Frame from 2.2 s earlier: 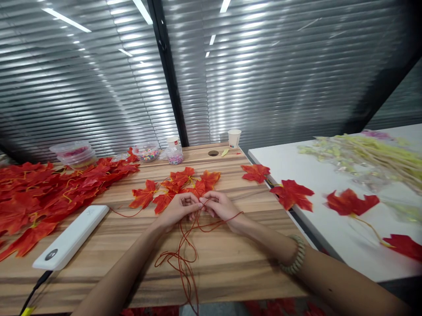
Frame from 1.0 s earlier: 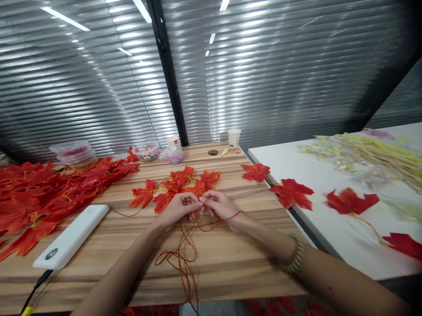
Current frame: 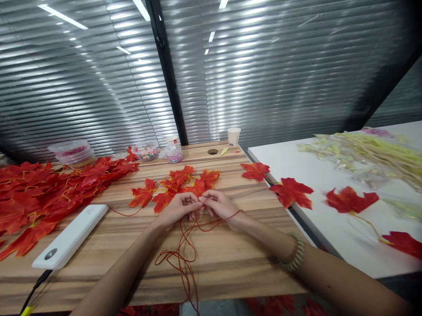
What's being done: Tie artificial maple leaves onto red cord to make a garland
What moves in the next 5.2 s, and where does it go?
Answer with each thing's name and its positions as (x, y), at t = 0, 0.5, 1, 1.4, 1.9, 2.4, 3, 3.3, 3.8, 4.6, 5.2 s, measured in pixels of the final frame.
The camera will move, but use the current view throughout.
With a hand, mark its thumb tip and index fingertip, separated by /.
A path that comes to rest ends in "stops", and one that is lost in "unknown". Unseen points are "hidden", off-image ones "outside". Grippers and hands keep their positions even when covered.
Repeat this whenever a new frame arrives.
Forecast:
left hand: (203, 204)/(200, 207) (203, 204)/(201, 208) (203, 204)/(201, 208) (202, 202)/(200, 206) (202, 202)/(201, 202) (201, 202)/(201, 205) (199, 197)/(198, 202) stops

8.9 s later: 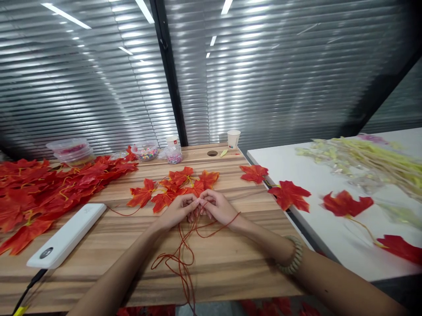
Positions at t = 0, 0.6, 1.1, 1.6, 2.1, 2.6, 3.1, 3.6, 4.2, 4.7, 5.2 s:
red cord: (185, 237) (184, 237) (185, 236) (186, 234) (185, 234) (185, 234) (184, 233) (184, 235) (188, 236) (197, 235) (195, 222)
left hand: (201, 202)/(200, 210) (201, 201)/(199, 210) (199, 198)/(197, 206) (200, 199)/(199, 202) (198, 197)/(198, 202) (197, 196)/(196, 201) (195, 198)/(196, 196) (192, 193)/(190, 188) (199, 198)/(199, 193) (205, 215)/(204, 214) (200, 201)/(199, 205)
right hand: (198, 200)/(201, 203) (198, 199)/(200, 202) (199, 198)/(199, 198) (201, 194)/(203, 196) (200, 197)/(202, 198) (199, 199)/(200, 201) (216, 178)/(201, 198) (197, 200)/(196, 214) (200, 193)/(202, 202) (210, 182)/(210, 190) (211, 182)/(198, 197)

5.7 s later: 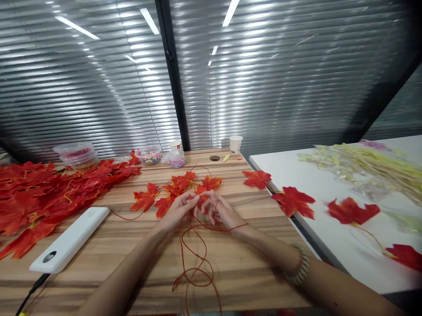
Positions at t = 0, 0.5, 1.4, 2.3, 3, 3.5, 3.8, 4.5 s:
red cord: (194, 228) (192, 232) (195, 235) (200, 234) stops
left hand: (200, 197)/(201, 203) (199, 197)/(200, 202) (202, 201)/(201, 205) (204, 206)/(203, 211) (204, 207)/(203, 212) stops
right hand: (210, 191)/(199, 198) (204, 198)/(198, 208) (200, 202)/(198, 215) (198, 209)/(199, 219) (199, 211)/(198, 220) stops

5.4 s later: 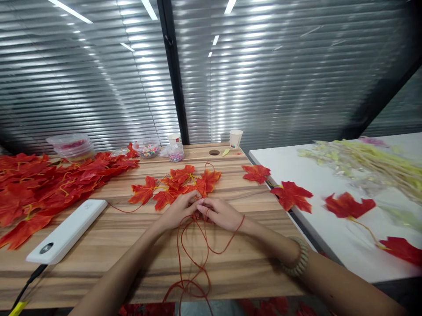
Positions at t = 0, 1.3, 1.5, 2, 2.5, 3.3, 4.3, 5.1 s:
red cord: (200, 230) (195, 230) (194, 230) (193, 231) (194, 233) (199, 226) (207, 236) (205, 235)
left hand: (203, 201)/(200, 208) (203, 199)/(201, 204) (204, 203)/(203, 206) (205, 206)/(202, 209) (208, 208)/(206, 209) (202, 209)/(209, 197) (198, 193)/(195, 185) (198, 192)/(196, 184)
right hand: (199, 207)/(197, 214) (203, 195)/(208, 210) (201, 199)/(206, 209) (200, 202)/(210, 212) (207, 190)/(215, 203) (220, 177)/(218, 192) (202, 203)/(203, 207) (200, 212)/(201, 219)

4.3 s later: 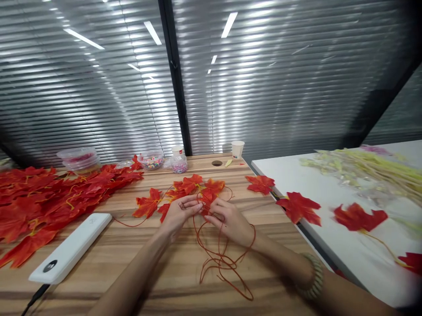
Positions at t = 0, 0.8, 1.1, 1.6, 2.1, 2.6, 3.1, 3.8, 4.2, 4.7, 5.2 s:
red cord: (214, 252) (212, 251) (213, 250) (210, 249) (213, 247) (216, 257) (215, 259) (210, 228) (210, 227) (217, 205) (226, 201)
string of red maple leaves: (187, 189) (186, 188) (187, 188) (187, 188) (188, 187) (188, 190) (189, 190) (184, 197) (182, 197) (181, 190) (176, 190)
left hand: (203, 206)/(200, 197) (203, 204)/(201, 195) (202, 202)/(203, 197) (201, 203)/(203, 198) (203, 203)/(204, 201) (208, 208)/(207, 216) (187, 195)/(191, 203) (169, 189)/(171, 183) (155, 189)/(163, 184) (139, 184)/(139, 179) (138, 188)/(135, 180)
right hand: (207, 216)/(209, 220) (206, 225)/(207, 233) (206, 231)/(209, 239) (207, 218)/(209, 225) (221, 200)/(214, 212) (207, 218)/(206, 223) (202, 226)/(200, 216) (226, 190)/(228, 192) (221, 207)/(221, 205) (265, 171)/(259, 173) (273, 168)/(270, 169)

